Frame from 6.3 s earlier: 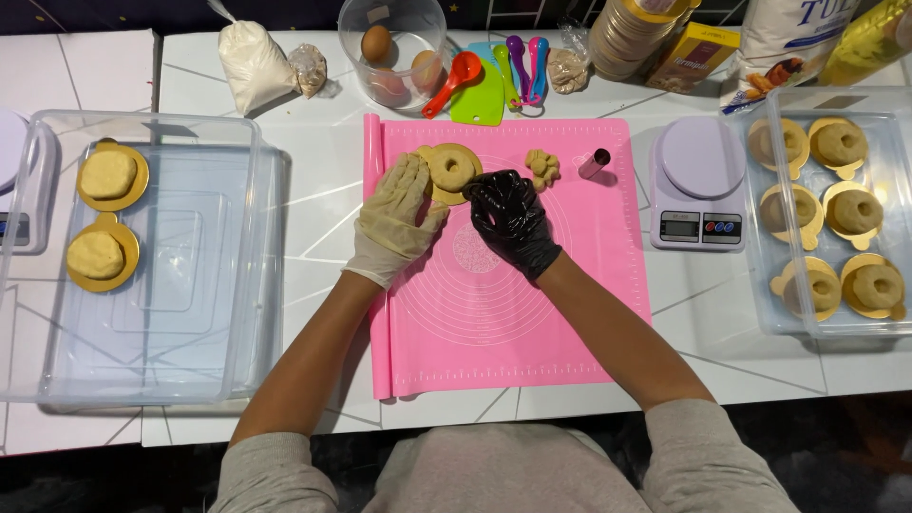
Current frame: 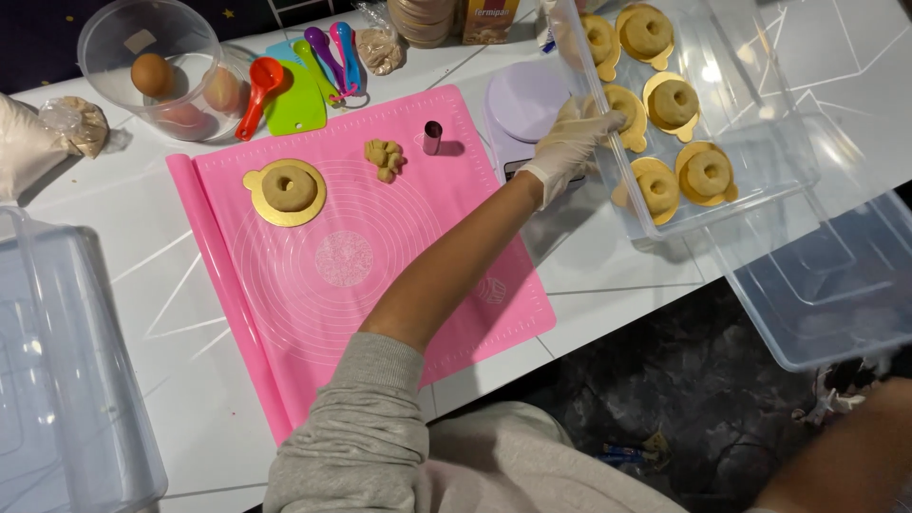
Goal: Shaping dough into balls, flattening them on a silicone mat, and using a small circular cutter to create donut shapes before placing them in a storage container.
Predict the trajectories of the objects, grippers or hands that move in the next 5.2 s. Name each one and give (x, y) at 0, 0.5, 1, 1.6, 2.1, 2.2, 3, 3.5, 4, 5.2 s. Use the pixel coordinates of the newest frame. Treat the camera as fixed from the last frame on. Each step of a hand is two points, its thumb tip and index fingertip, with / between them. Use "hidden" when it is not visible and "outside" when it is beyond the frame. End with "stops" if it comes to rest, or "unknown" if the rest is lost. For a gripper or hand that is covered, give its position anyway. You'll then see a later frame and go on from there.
empty clear plastic container: hidden hidden hidden (704, 131) (710, 131) (711, 131) (707, 106) (716, 111) (691, 103) (676, 115)
clear container with six donuts: (681, 111) (690, 131) (690, 135) (673, 125) stops
left hand: (625, 118)/(600, 98) (660, 135)/(591, 127) (612, 153)/(612, 163) (588, 195)/(579, 151) (613, 155)/(620, 121) (600, 153)/(615, 107) (531, 204)/(552, 201) (599, 228)/(609, 200) (639, 178)/(623, 174) (633, 151)/(584, 133)

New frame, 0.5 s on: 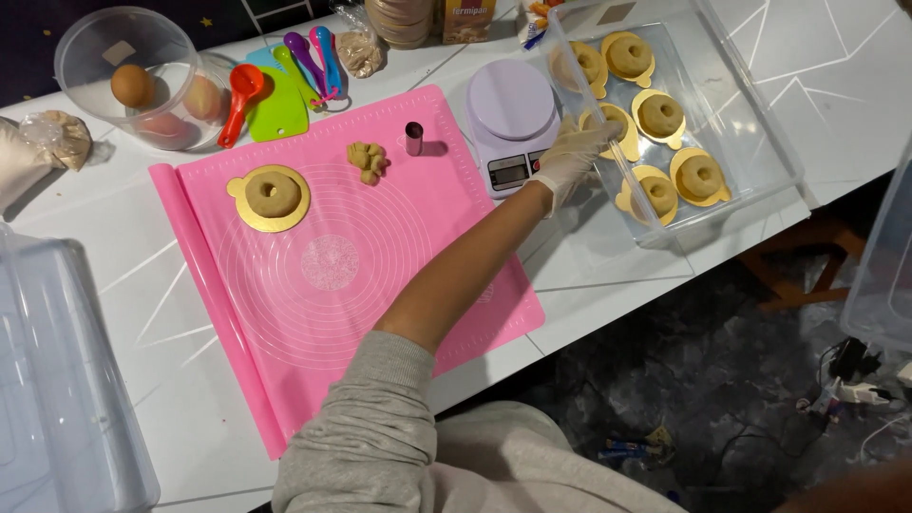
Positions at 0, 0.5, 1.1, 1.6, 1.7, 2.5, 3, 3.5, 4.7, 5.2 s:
empty clear plastic container: hidden hidden (692, 121) (698, 121) (699, 121) (694, 96) (703, 100) (674, 93) (662, 106) (658, 101)
left hand: (639, 126)/(574, 121) (597, 147)/(598, 156) (577, 190)/(567, 145) (595, 148)/(603, 113) (583, 146)/(597, 100) (516, 201)/(537, 196) (588, 222)/(596, 194) (621, 171)/(607, 167) (614, 144)/(567, 127) (604, 140)/(574, 140)

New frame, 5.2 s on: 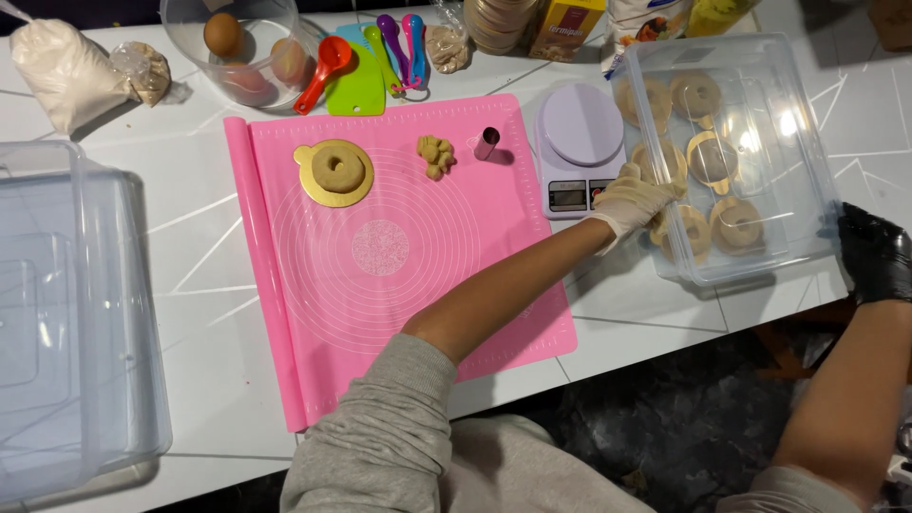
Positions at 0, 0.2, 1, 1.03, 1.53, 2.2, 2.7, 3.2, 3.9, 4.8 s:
ring-shaped dough on gold base: (336, 170) (336, 170) (336, 170) (336, 170) (336, 170) (336, 170) (336, 170) (336, 170) (344, 182) (376, 183)
left hand: (686, 186)/(645, 179) (683, 181)/(645, 178) (489, 257)/(489, 243) (466, 255)/(467, 239) (299, 219)/(307, 220) (262, 209)/(273, 203) (281, 206)/(290, 195) (347, 210)/(291, 155) (350, 219)/(301, 160) (335, 181)/(339, 152)
right hand: (838, 211)/(829, 211) (838, 208)/(824, 207) (842, 216)/(820, 198) (842, 216)/(819, 199) (838, 214)/(821, 200) (664, 199)/(674, 159) (651, 188)/(675, 149) (405, 193)/(393, 175) (363, 154)/(356, 143) (399, 135)/(394, 130)

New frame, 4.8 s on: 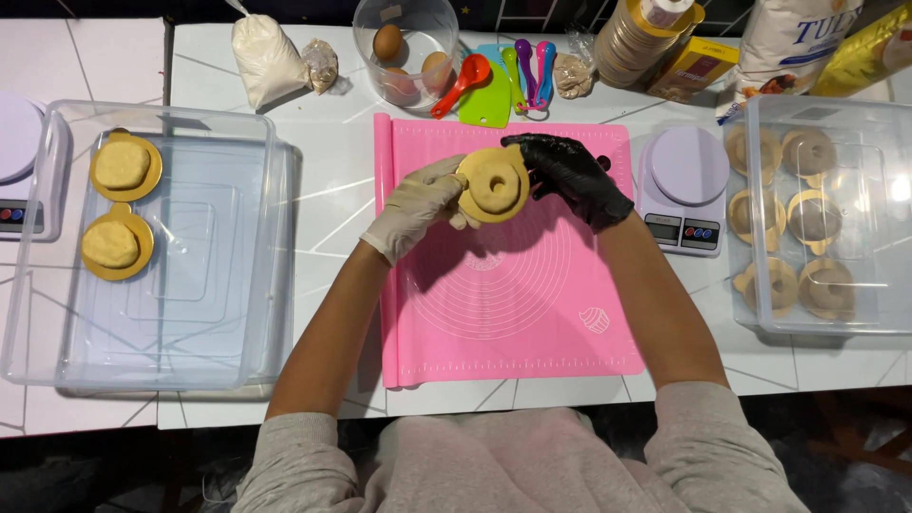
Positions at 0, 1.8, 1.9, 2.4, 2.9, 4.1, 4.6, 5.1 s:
ring-shaped dough on gold base: (493, 185) (795, 132) stops
flattened dough ball on gold base: (114, 244) (114, 244) (114, 244) (114, 244) (114, 244) (119, 238) (127, 235) (139, 240)
left hand: (468, 179)/(471, 155) (438, 248)/(444, 238) (436, 249)/(443, 240) (444, 247)/(453, 239) (450, 257)/(457, 248) (158, 248)/(89, 247) (174, 244)/(103, 252) (180, 250)/(108, 249)
right hand: (523, 147)/(517, 140) (655, 218)/(648, 225) (595, 234)/(593, 245) (553, 253)/(566, 256) (554, 257)/(563, 258) (539, 253)/(541, 258) (536, 254)/(542, 257) (541, 248)/(549, 256)

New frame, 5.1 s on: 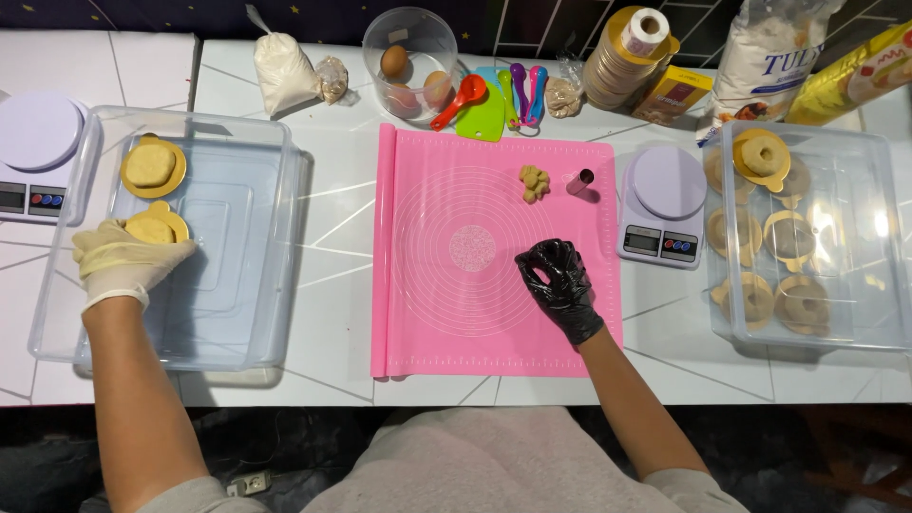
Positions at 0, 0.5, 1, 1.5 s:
flattened dough ball on gold base: (154, 229) (288, 160) (469, 198) (463, 196)
left hand: (191, 240)/(125, 236) (318, 179)/(277, 153) (472, 224)/(458, 158) (408, 182)/(424, 168)
right hand: (523, 253)/(531, 261) (524, 254)/(529, 259) (522, 260)/(527, 257) (457, 230)/(471, 180)

